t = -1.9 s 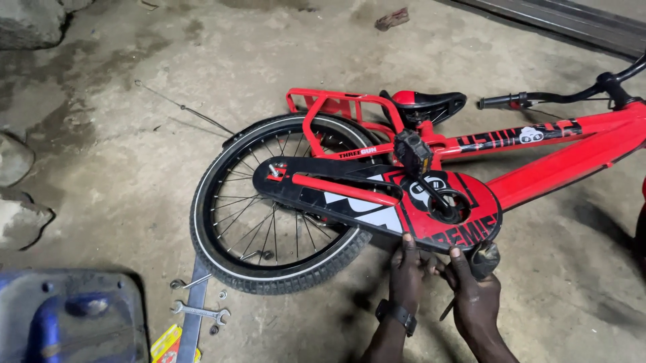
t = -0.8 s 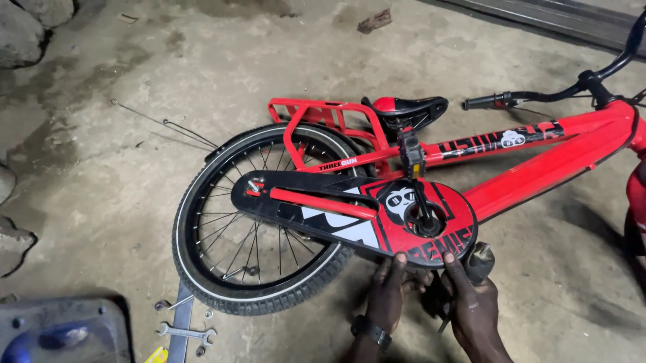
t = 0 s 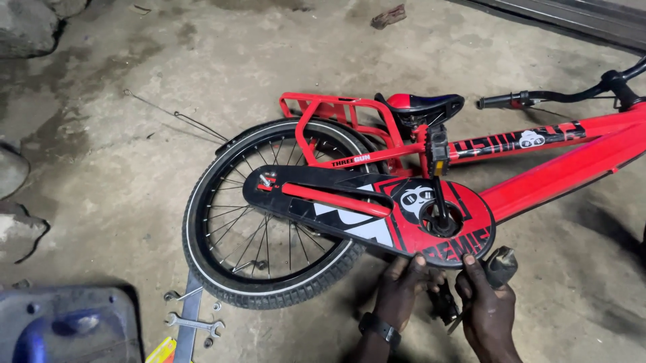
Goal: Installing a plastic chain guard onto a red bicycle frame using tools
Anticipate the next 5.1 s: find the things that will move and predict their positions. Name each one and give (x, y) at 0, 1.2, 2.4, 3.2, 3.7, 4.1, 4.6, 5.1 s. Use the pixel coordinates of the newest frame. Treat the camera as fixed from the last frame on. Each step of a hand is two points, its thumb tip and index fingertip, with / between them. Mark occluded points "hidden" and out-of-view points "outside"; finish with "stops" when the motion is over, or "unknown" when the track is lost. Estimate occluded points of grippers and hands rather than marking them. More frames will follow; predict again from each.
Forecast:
dark-handled screwdriver: (497, 271) (497, 262) (497, 259) (520, 238) (512, 236) (509, 223) (507, 216) (512, 218)
left hand: (420, 258)/(429, 254) (410, 253)/(423, 250) (413, 253)/(423, 249) (411, 255)/(421, 252) (413, 253)/(423, 250) (414, 248)/(426, 249) (401, 245)/(429, 251) (412, 249)/(428, 251)
right hand: (474, 260)/(472, 274) (474, 254)/(473, 260) (477, 251)/(473, 262) (491, 239)/(489, 240) (492, 236)/(489, 239) (487, 220)/(480, 231) (487, 219)/(481, 229) (490, 223)/(487, 227)

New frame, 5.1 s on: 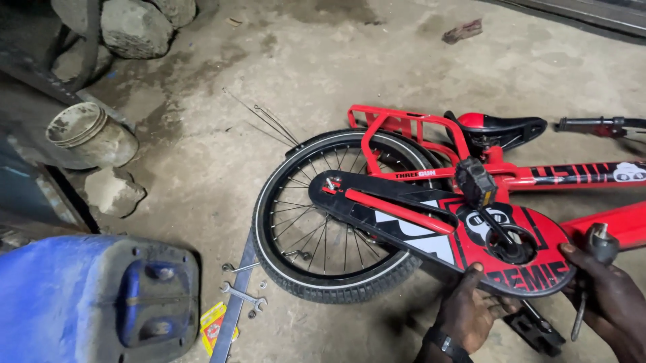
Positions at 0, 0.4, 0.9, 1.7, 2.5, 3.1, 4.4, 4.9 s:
red and black plastic chain guard: (444, 231) (445, 228) (447, 226) (446, 229) (440, 228) (445, 230) (455, 232) (466, 243)
dark-handled screwdriver: (600, 251) (600, 247) (602, 240) (604, 242) (599, 241) (572, 215) (589, 215) (601, 242)
left hand: (477, 266)/(495, 272) (471, 261)/(501, 272) (468, 264)/(496, 271) (461, 257)/(502, 267) (463, 258)/(493, 267) (435, 248)/(443, 245) (449, 251)/(456, 255) (455, 257)/(457, 257)
right hand: (571, 253)/(566, 257) (576, 246)/(569, 262) (578, 239)/(574, 256) (582, 236)/(567, 238) (572, 238)/(567, 260) (551, 224)/(554, 236) (562, 228)/(549, 227) (572, 228)/(561, 232)

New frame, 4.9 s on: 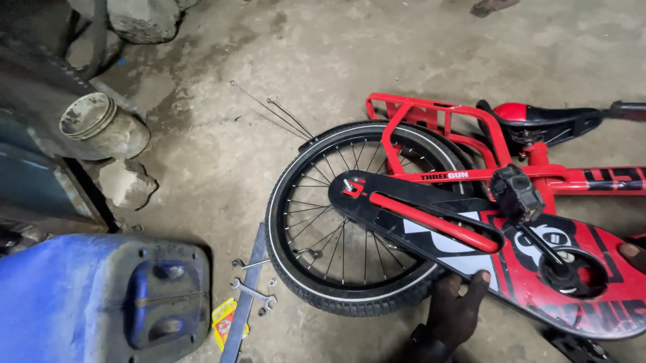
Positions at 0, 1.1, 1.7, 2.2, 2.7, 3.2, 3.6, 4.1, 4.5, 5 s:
red and black plastic chain guard: (488, 248) (482, 238) (481, 241) (467, 237) (468, 240) (469, 242) (464, 239) (464, 245) (462, 232) (473, 236)
dark-handled screwdriver: (640, 245) outside outside outside outside outside outside (643, 252) (626, 226) (643, 229)
left hand: (481, 275)/(482, 272) (473, 268)/(475, 252) (482, 265)/(487, 255) (473, 264)/(478, 251) (484, 274)/(489, 261) (485, 278)/(490, 266) (498, 286)/(506, 281) (508, 295)/(519, 295) (432, 261)/(440, 269) (255, 141)/(287, 140)
right hand: (607, 229)/(592, 232) (608, 230)/(596, 228) outside outside (619, 258)/(623, 261) (616, 256)/(619, 271) (615, 250)/(621, 270) (607, 258)/(615, 274) (595, 238)/(615, 267) (611, 239)/(602, 247)

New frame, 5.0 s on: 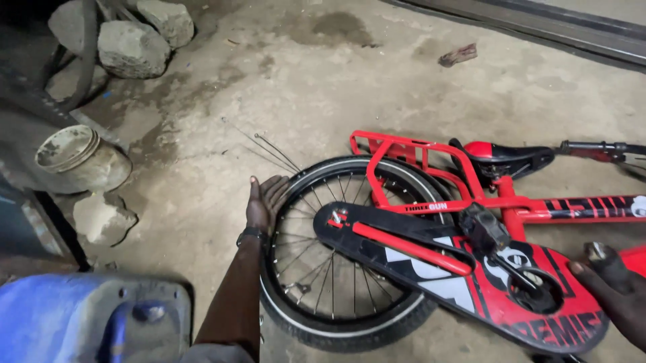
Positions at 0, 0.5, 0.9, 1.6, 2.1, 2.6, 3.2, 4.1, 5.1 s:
red and black plastic chain guard: (458, 270) (464, 272) (460, 270) (465, 273) (461, 270) (461, 267) (444, 262) (440, 270) (444, 269)
dark-handled screwdriver: (607, 264) (606, 264) (602, 261) (602, 257) (598, 254) (597, 254) (598, 268) (577, 266) (576, 266)
left hand: (251, 179)/(280, 177) (296, 179)/(322, 181) (321, 192)/(339, 189) (348, 212)/(350, 212) (346, 200)/(349, 197) (394, 234)/(394, 221) (402, 235)/(403, 217) (518, 338)/(511, 294) (482, 320)/(485, 324)
right hand: (581, 273)/(574, 280) (582, 274)/(573, 271) (579, 271)/(565, 277) (573, 265)/(581, 293) (574, 263)/(585, 294) (575, 265)/(597, 298) (582, 286)/(590, 294) (562, 279)/(579, 290) (570, 285)/(582, 287)

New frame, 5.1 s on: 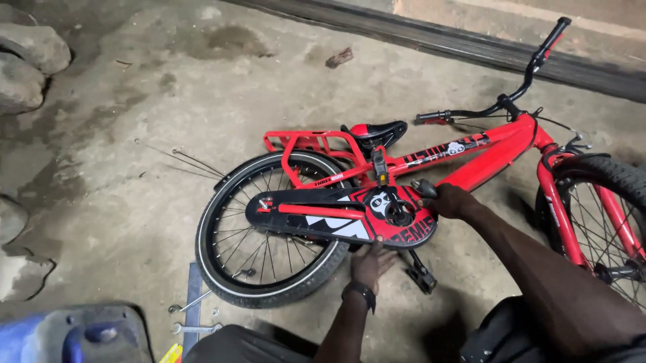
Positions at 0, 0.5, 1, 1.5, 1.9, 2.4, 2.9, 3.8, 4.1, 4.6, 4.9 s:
dark-handled screwdriver: (427, 190) (429, 188) (428, 189) (428, 187) (445, 213) (451, 242) (452, 233) (453, 233) (450, 232) stops
left hand: (377, 239)/(381, 242) (383, 235)/(391, 240) (387, 234)/(391, 241) (384, 240)/(391, 239) (388, 240)/(397, 239) (394, 241)/(400, 239) (394, 235)/(407, 237) (395, 235)/(404, 234) (394, 235)/(402, 233) (396, 227)/(400, 233) (392, 223)/(402, 240)
right hand: (424, 202)/(434, 203) (424, 201)/(435, 202) (424, 203)/(434, 204) (430, 201)/(439, 201) (430, 231)/(436, 235) (430, 236)/(435, 248) (431, 232)/(430, 240) (431, 231)/(429, 235) (429, 231)/(427, 235) (418, 224)/(422, 236) (421, 228)/(425, 240)

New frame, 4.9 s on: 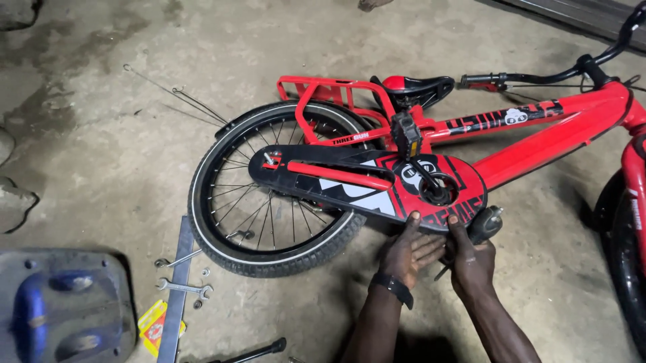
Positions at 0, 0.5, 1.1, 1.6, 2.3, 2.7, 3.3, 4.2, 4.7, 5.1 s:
dark-handled screwdriver: (483, 226) (481, 227) (482, 228) (474, 236) (471, 234) (470, 234) (469, 231) (466, 233) (410, 285) (374, 282)
left hand: (417, 208)/(424, 228) (419, 213)/(418, 227) (418, 218)/(416, 218) (417, 216)/(415, 216) (418, 216)/(418, 223) (419, 217)/(418, 225) (419, 218)/(417, 224) (415, 217)/(416, 221) stops
right hand: (451, 218)/(453, 233) (452, 214)/(454, 229) (453, 216)/(458, 234) (456, 222)/(453, 244) (452, 220)/(453, 240) (449, 218)/(450, 237) (448, 214)/(448, 238) (448, 214)/(446, 234) (411, 292)/(411, 298) (448, 273)/(434, 259)

